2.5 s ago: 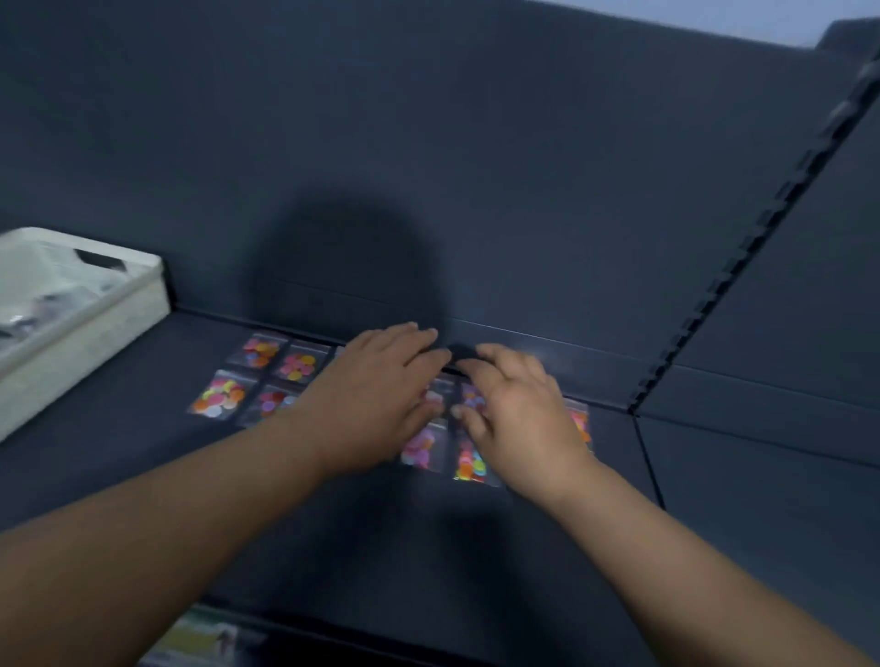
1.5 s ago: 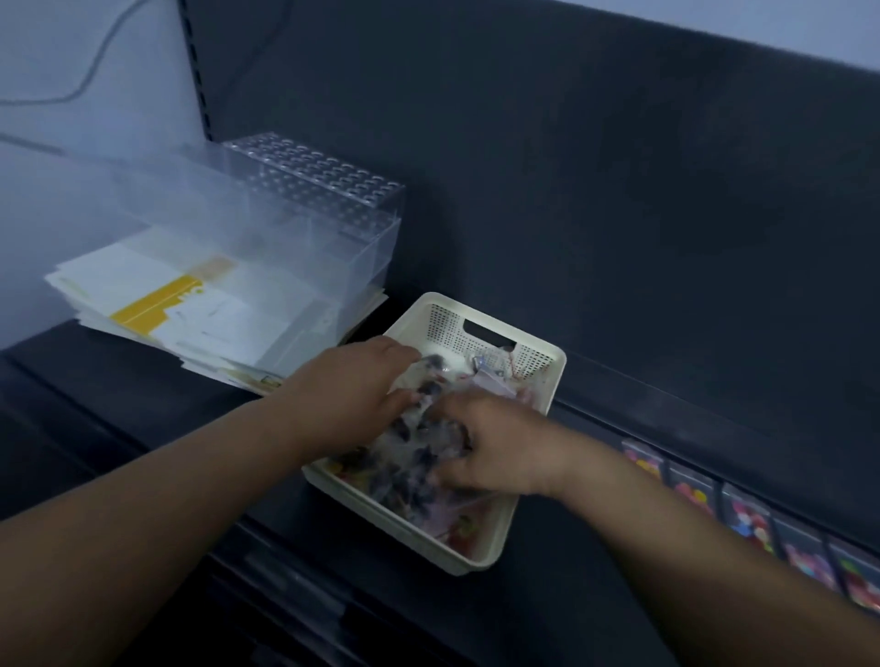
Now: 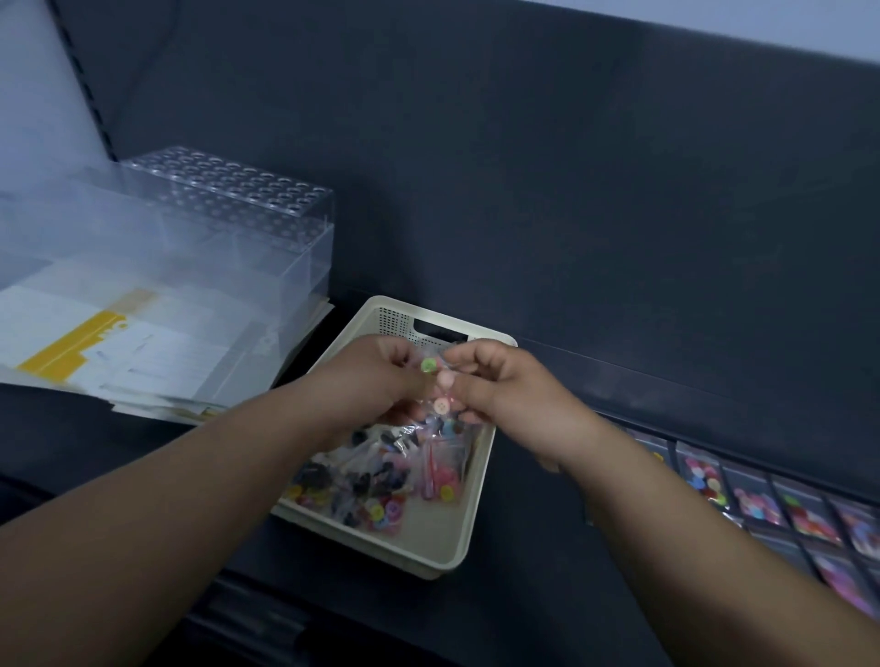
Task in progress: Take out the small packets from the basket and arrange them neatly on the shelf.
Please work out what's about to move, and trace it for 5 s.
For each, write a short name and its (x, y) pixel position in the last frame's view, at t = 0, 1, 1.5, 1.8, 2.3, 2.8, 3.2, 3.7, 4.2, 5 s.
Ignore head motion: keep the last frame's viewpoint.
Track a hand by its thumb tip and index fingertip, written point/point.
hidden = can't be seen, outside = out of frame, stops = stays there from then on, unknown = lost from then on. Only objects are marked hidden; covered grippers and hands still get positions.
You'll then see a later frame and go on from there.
packet of mostly red buttons: (439, 385) (516, 398) (631, 448) (678, 499) (618, 588) (596, 575) (592, 573) (607, 576) stops
packet of mostly pink buttons: hidden (472, 409) (686, 544) (734, 611) (619, 600) (602, 597) (633, 592) (762, 624) (732, 648) (728, 657)
left hand: (441, 388)/(438, 378) (476, 385)/(464, 384) (674, 497)/(670, 499) (705, 573)/(705, 551) (607, 569)/(611, 548) (577, 561)/(596, 540) (604, 571)/(608, 551) (678, 564)/(678, 539) (650, 601)/(651, 615) (601, 523)/(592, 466)
right hand: (438, 381)/(434, 369) (527, 409)/(538, 394) (648, 477)/(681, 472) (713, 511)/(731, 513) (674, 592)/(679, 578) (626, 620)/(609, 589) (624, 594)/(614, 589) (721, 602)/(746, 599) (717, 641)/(691, 618) (648, 522)/(631, 503)

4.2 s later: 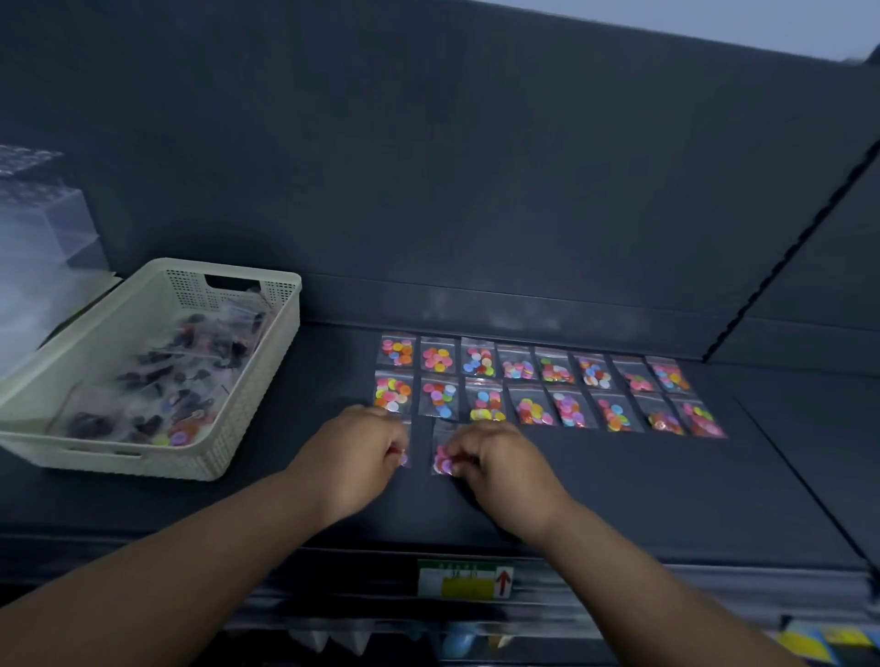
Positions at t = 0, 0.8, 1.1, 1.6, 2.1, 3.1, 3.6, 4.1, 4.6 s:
packet of yellow and multicolored buttons: hidden hidden hidden hidden hidden (94, 419) (98, 414) (97, 335) (212, 315)
packet of pastel multicolored buttons: hidden hidden hidden hidden (118, 394) (27, 343) (29, 346) (21, 340) (181, 329)
left hand: (401, 444)/(406, 455) (322, 381)/(324, 345) (130, 365)/(129, 322) (109, 387)/(116, 358) (84, 383)/(104, 351) (13, 348)/(7, 349) (19, 344)/(10, 355) (28, 333)/(23, 336) (182, 303)/(206, 316)
right hand: (455, 458)/(441, 450) (373, 377)/(365, 368) (206, 361)/(199, 336) (160, 446)/(129, 420) (145, 397)/(139, 389) (132, 413)/(104, 400) (87, 425)/(101, 415) (107, 331)/(101, 325) (198, 338)/(204, 281)

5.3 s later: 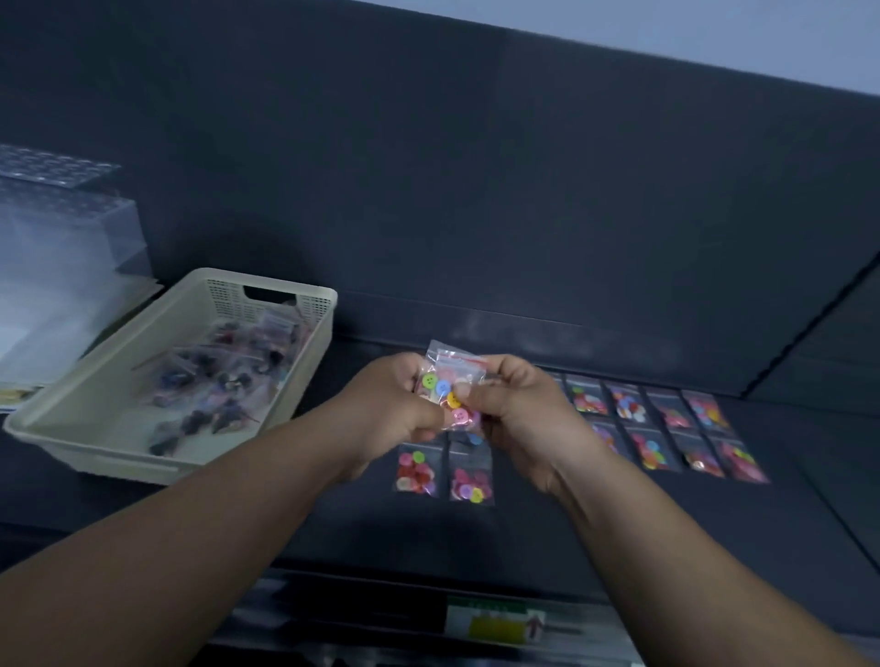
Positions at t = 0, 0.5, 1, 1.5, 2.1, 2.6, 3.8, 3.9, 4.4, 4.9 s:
packet of yellow and multicolored buttons: (461, 395) (513, 402) (517, 421) (536, 484) (520, 487) (523, 490) (523, 490) (523, 490) (523, 490) hidden
packet of pastel multicolored buttons: (439, 381) (502, 397) (512, 420) (480, 414) (491, 423) (553, 442) (585, 494) (584, 492) (588, 509) hidden
left hand: (453, 422)/(458, 386) (511, 429)/(506, 403) (524, 419)/(519, 405) (480, 403)/(468, 400) (486, 421)/(483, 417) (540, 448)/(536, 438) (545, 501)/(554, 486) (546, 503)/(556, 487) (452, 429)/(440, 406) (172, 358)/(171, 339)
right hand: (450, 390)/(453, 370) (540, 461)/(537, 425) (531, 444)/(538, 438) (559, 477)/(561, 482) (539, 478)/(546, 485) (540, 436)/(548, 448) (580, 497)/(565, 486) (581, 498)/(566, 486) (487, 420)/(473, 391) (243, 364)/(236, 337)

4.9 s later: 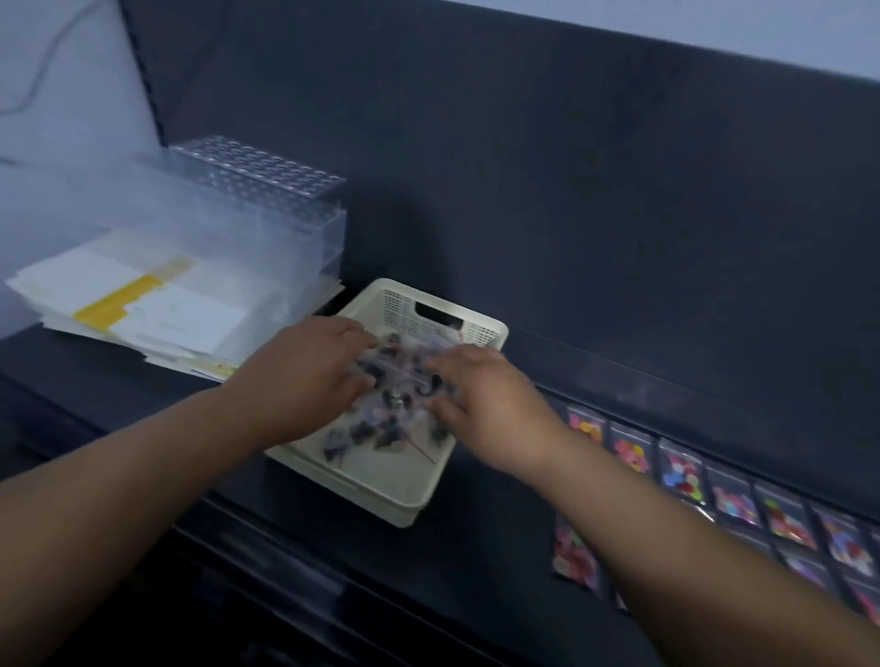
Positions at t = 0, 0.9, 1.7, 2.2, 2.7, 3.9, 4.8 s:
packet of orange and multicolored buttons: hidden hidden (413, 388) (416, 378) (404, 345) (466, 340) (591, 420)
packet of pink, orange and yellow buttons: hidden hidden hidden hidden hidden (402, 363) (550, 404)
left hand: (372, 379)/(366, 354) (359, 384)/(375, 368) (397, 391)/(401, 380) (414, 387)/(409, 382) (406, 350)/(408, 346) (414, 354)/(417, 355) (588, 423)/(578, 385)
right hand: (429, 397)/(421, 364) (425, 338)/(413, 319) (469, 356)/(454, 342) (471, 360)/(456, 350) (408, 363)/(403, 340) (490, 333)/(487, 338) (599, 389)/(606, 401)

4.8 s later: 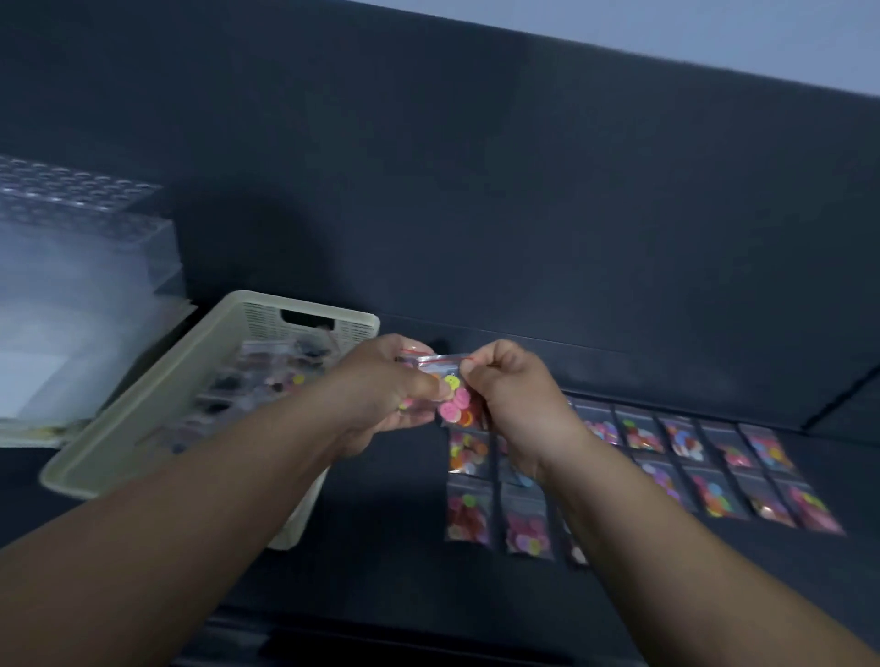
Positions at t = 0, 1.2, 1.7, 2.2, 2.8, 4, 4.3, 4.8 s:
packet of orange and multicolored buttons: (457, 392) (704, 551) (691, 560) (706, 569) (706, 569) (706, 569) hidden hidden
packet of pink, orange and yellow buttons: (417, 385) (648, 493) (672, 507) (740, 516) (762, 563) hidden hidden hidden
left hand: (453, 395)/(441, 361) (662, 488)/(657, 469) (672, 510)/(682, 490) (739, 517)/(735, 497) (725, 560)/(721, 554) (596, 462)/(577, 423) (374, 392)/(361, 354) (201, 401)/(214, 379)
right hand: (461, 361)/(465, 371) (731, 544)/(734, 520) (697, 567)/(679, 543) (744, 551)/(749, 529) (784, 567)/(803, 572) (616, 460)/(603, 422) (423, 410)/(414, 366) (270, 387)/(264, 366)

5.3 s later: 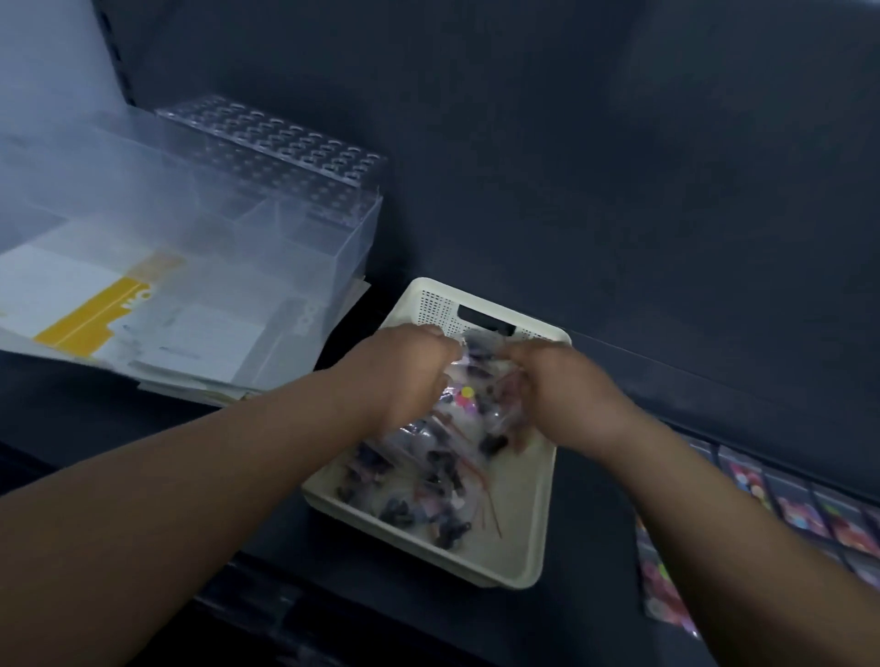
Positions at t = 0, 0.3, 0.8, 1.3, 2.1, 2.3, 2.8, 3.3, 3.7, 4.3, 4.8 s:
packet of pink, red and blue buttons: (465, 399) (477, 392) (483, 345) (559, 354) (592, 360) (610, 372) (613, 364) (751, 400) outside outside outside
packet of red and pink buttons: hidden hidden hidden hidden hidden hidden (515, 364) (671, 421) outside outside outside
left hand: (442, 373)/(452, 358) (477, 408)/(481, 386) (480, 339)/(484, 349) (522, 352)/(532, 351) (527, 388)/(541, 385) (508, 396)/(523, 394) (535, 352)/(518, 343) (692, 406)/(682, 388) outside outside outside
right hand: (521, 385)/(483, 359) (540, 380)/(517, 370) (554, 341)/(543, 337) (569, 346)/(595, 347) (608, 355)/(616, 357) (628, 366)/(635, 368) (621, 360)/(644, 360) (731, 409)/(761, 415) outside outside outside

